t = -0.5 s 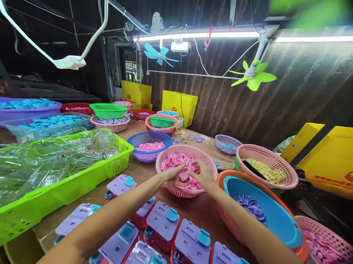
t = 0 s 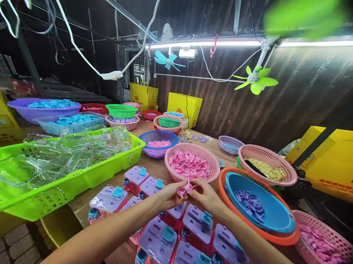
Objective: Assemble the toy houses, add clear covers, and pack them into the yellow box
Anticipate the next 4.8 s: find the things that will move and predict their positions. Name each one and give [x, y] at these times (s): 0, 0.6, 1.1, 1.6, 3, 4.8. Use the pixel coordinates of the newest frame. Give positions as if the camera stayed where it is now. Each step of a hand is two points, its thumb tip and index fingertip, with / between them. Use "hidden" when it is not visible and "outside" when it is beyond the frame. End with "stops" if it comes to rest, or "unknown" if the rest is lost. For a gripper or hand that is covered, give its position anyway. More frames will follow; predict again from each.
pink plastic clip: [185, 190] [158, 198] [154, 198] [160, 192] [199, 210] [198, 209]
right hand: [189, 191]/[187, 184] [161, 200]/[164, 199] [156, 198]/[162, 197] [161, 153]/[164, 151] [228, 225]/[228, 231] [199, 166]/[201, 170]

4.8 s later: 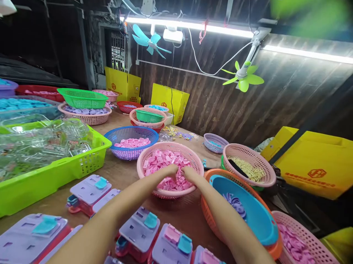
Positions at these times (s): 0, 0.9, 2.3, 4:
pink plastic clip: hidden [162, 209] [146, 213] [142, 217]
right hand: [181, 172]/[182, 177] outside outside [173, 173]/[175, 177]

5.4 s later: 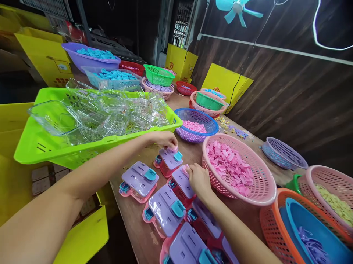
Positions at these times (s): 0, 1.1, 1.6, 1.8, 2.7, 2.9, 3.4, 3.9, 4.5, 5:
pink plastic clip: hidden hidden hidden hidden hidden hidden [262, 179] [320, 239] outside outside
pink plastic clip: hidden hidden hidden hidden hidden hidden hidden hidden [255, 172] [210, 253]
left hand: [176, 150]/[175, 151] [179, 147]/[181, 147] [177, 147]/[175, 149] [176, 148]/[175, 150] [175, 152]/[173, 152] [177, 152]/[174, 152] [224, 160]/[227, 157] [250, 178]/[247, 182] [255, 165]/[261, 166] [210, 241]/[220, 241]
right hand: [188, 168]/[188, 175] [231, 178]/[236, 180] [229, 162]/[229, 164] [220, 130]/[219, 127] [227, 185]/[225, 183] [228, 180]/[228, 177] [263, 170]/[257, 179] [324, 228]/[310, 227] outside outside

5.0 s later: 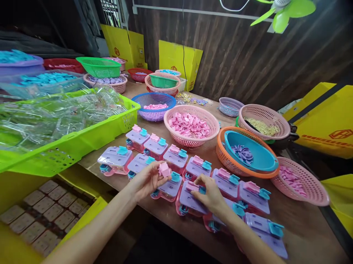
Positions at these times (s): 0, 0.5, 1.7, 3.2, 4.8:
pink plastic clip: [164, 169] [183, 203] [202, 168] [165, 172] [164, 172]
left hand: [163, 164]/[170, 163] [185, 196]/[191, 186] [164, 92]/[164, 93] [167, 170]/[165, 174] [129, 147]/[131, 150]
right hand: [194, 190]/[195, 185] [193, 190]/[193, 185] [199, 171]/[200, 170] [194, 140]/[195, 139] unknown

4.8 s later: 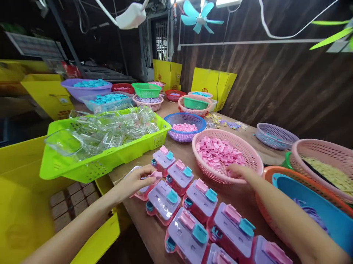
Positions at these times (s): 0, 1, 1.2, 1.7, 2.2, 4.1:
pink plastic clip: [156, 176] [165, 192] [164, 191] [169, 197] [176, 207] hidden
left hand: [157, 178]/[158, 179] [168, 191]/[162, 193] [170, 191]/[166, 195] [206, 213]/[210, 200] outside [230, 148]/[229, 148]

